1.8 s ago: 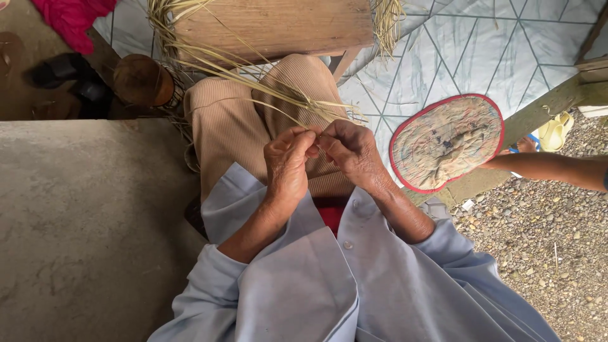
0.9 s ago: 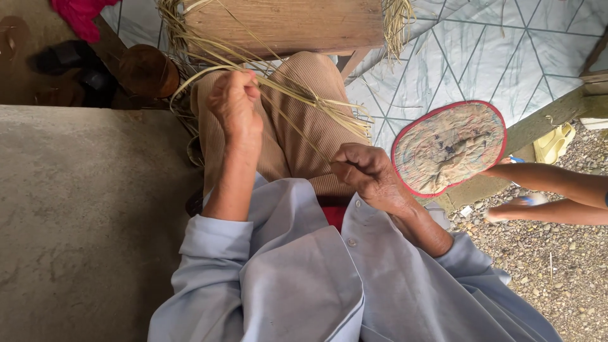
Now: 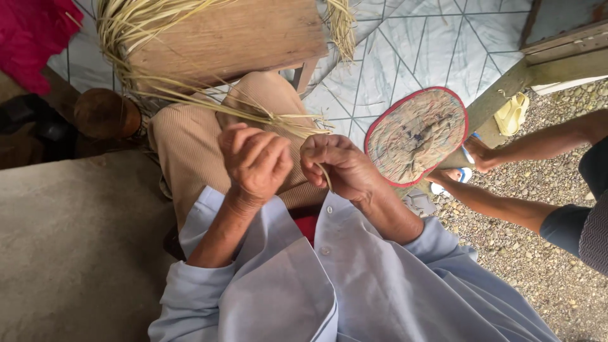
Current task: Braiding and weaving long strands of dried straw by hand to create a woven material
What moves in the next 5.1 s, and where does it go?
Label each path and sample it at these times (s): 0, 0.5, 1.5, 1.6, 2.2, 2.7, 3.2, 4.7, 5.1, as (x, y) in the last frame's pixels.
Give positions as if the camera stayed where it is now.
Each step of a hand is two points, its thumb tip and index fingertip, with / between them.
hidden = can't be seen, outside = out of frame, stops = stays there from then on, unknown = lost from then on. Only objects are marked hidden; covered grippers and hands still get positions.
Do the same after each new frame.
single straw strand: (318, 166) (257, 138) (271, 154) (264, 155) (242, 139) (232, 162) (206, 151) (201, 173) (291, 153)
left hand: (287, 144)/(288, 141) (161, 95)/(168, 92) (270, 155)/(261, 161) (262, 156)/(253, 162) (297, 141)/(292, 134) (291, 158)/(286, 170) (284, 147)/(288, 133) (266, 143)/(270, 141) (278, 146)/(278, 147)
right hand: (307, 154)/(308, 163) (330, 175)/(332, 180) (312, 121)/(308, 120) (316, 118)/(312, 117) (303, 139)/(304, 141) (329, 118)/(324, 121) (304, 143)/(306, 152) (317, 150)/(302, 137) (301, 158)/(299, 163)

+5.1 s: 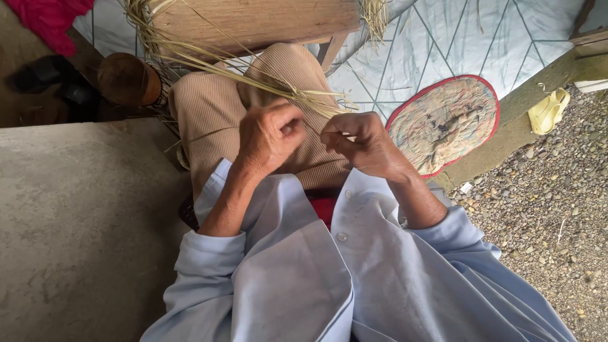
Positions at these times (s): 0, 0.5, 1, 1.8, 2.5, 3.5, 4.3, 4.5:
single straw strand: (313, 131) (314, 113) (242, 143) (258, 103) (316, 126) (285, 135) (251, 119) (236, 114)
left hand: (300, 123)/(301, 124) (231, 98)/(232, 99) (308, 132)/(304, 133) (213, 97)/(214, 101) (292, 118)/(286, 122) (309, 138)/(340, 138) (105, 46)/(113, 51) (74, 42)/(81, 48)
right hand: (323, 137)/(321, 142) (412, 134)/(408, 133) (320, 131)/(313, 122) (391, 125)/(392, 125) (334, 139)/(336, 141) (325, 172)/(314, 163) (376, 166)/(391, 180) (420, 170)/(417, 176)

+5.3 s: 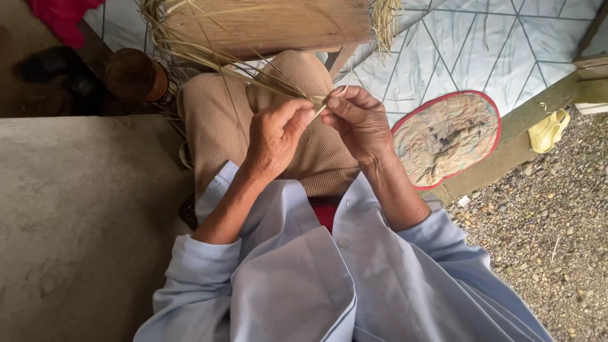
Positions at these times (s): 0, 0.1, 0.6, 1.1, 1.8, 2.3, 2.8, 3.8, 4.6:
single straw strand: (316, 113) (318, 112) (281, 93) (291, 119) hidden hidden hidden hidden hidden
partly woven straw bundle: (312, 99) (312, 99) (312, 99) (301, 120) (304, 130) (299, 129) (298, 131) (306, 131) (308, 131)
left hand: (308, 111)/(313, 105) (314, 117)/(314, 113) (275, 94)/(275, 95) (288, 120)/(285, 120) (296, 130)/(293, 129) (296, 127)/(294, 128) (296, 129)/(296, 128) (299, 129)/(297, 129) (301, 129)/(301, 130)
right hand: (331, 103)/(334, 98) (331, 101)/(334, 96) (332, 101)/(339, 82) (320, 133)/(310, 129) (314, 144)/(308, 139) (299, 119)/(302, 121) (300, 138)/(301, 136) (311, 138)/(315, 134) (312, 145)/(314, 142)

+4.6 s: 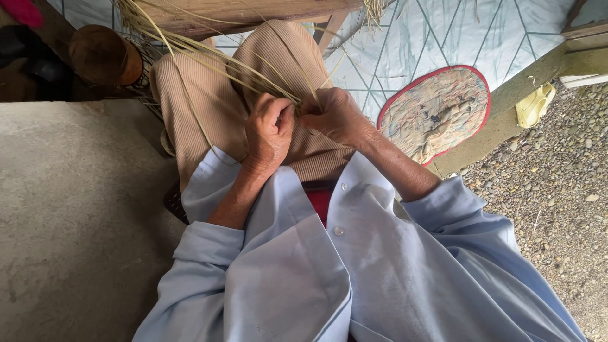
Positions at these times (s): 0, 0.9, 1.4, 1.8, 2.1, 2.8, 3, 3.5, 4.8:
right hand: (302, 123)/(304, 119) (288, 98)/(291, 89) (288, 101)/(292, 94) (292, 119)/(295, 113) (289, 107)/(288, 93) (297, 114)/(311, 117) (301, 118)/(305, 122) (301, 102)/(290, 99) (288, 119)/(305, 116)

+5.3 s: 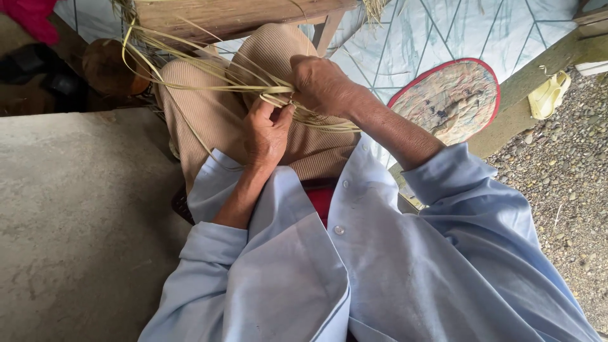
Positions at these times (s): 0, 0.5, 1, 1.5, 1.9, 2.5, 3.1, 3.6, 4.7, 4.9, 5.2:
partly woven straw bundle: (295, 108) (295, 109) (294, 107) (288, 101) (296, 107) (292, 110) (289, 109) (291, 106) (294, 106) (289, 108) (273, 113)
left hand: (291, 107)/(285, 97) (292, 109)/(288, 103) (292, 106)/(287, 101) (292, 101)/(287, 99) (294, 104)/(290, 103) (239, 66)/(243, 68) (282, 114)/(281, 110) (283, 109)/(284, 107) (289, 113)/(284, 112) (280, 112)/(276, 110) (286, 91)/(281, 89)
right hand: (291, 94)/(299, 93) (286, 85)/(292, 79) (302, 107)/(307, 106) (297, 117)/(295, 103) (361, 110)/(365, 103) (304, 121)/(299, 115) (302, 119)/(297, 112) (303, 118)/(296, 111) (310, 116)/(311, 94) (291, 129)/(293, 138) (298, 135)/(290, 120)

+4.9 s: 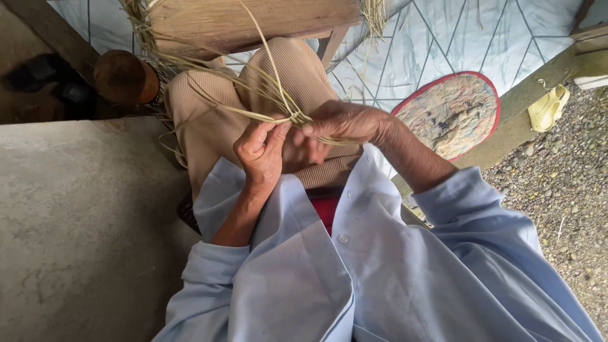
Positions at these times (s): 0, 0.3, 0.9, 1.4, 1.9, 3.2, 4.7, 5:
partly woven straw bundle: (297, 118) (281, 122) (293, 104) (294, 103) (288, 102) (289, 103) (294, 97) (294, 97)
left hand: (288, 121)/(284, 119) (295, 101)/(289, 99) (196, 19)/(172, 13) (276, 101)/(281, 96) (288, 92)/(282, 93) (296, 101)/(286, 105) (281, 107)/(272, 116) (305, 125)/(308, 117)
right hand: (299, 138)/(300, 146) (304, 143)/(297, 129) (301, 115)/(321, 122) (300, 116)/(311, 128) (299, 116)/(314, 125) (320, 14)/(314, 15) (480, 22)/(494, 24) (314, 126)/(317, 127)

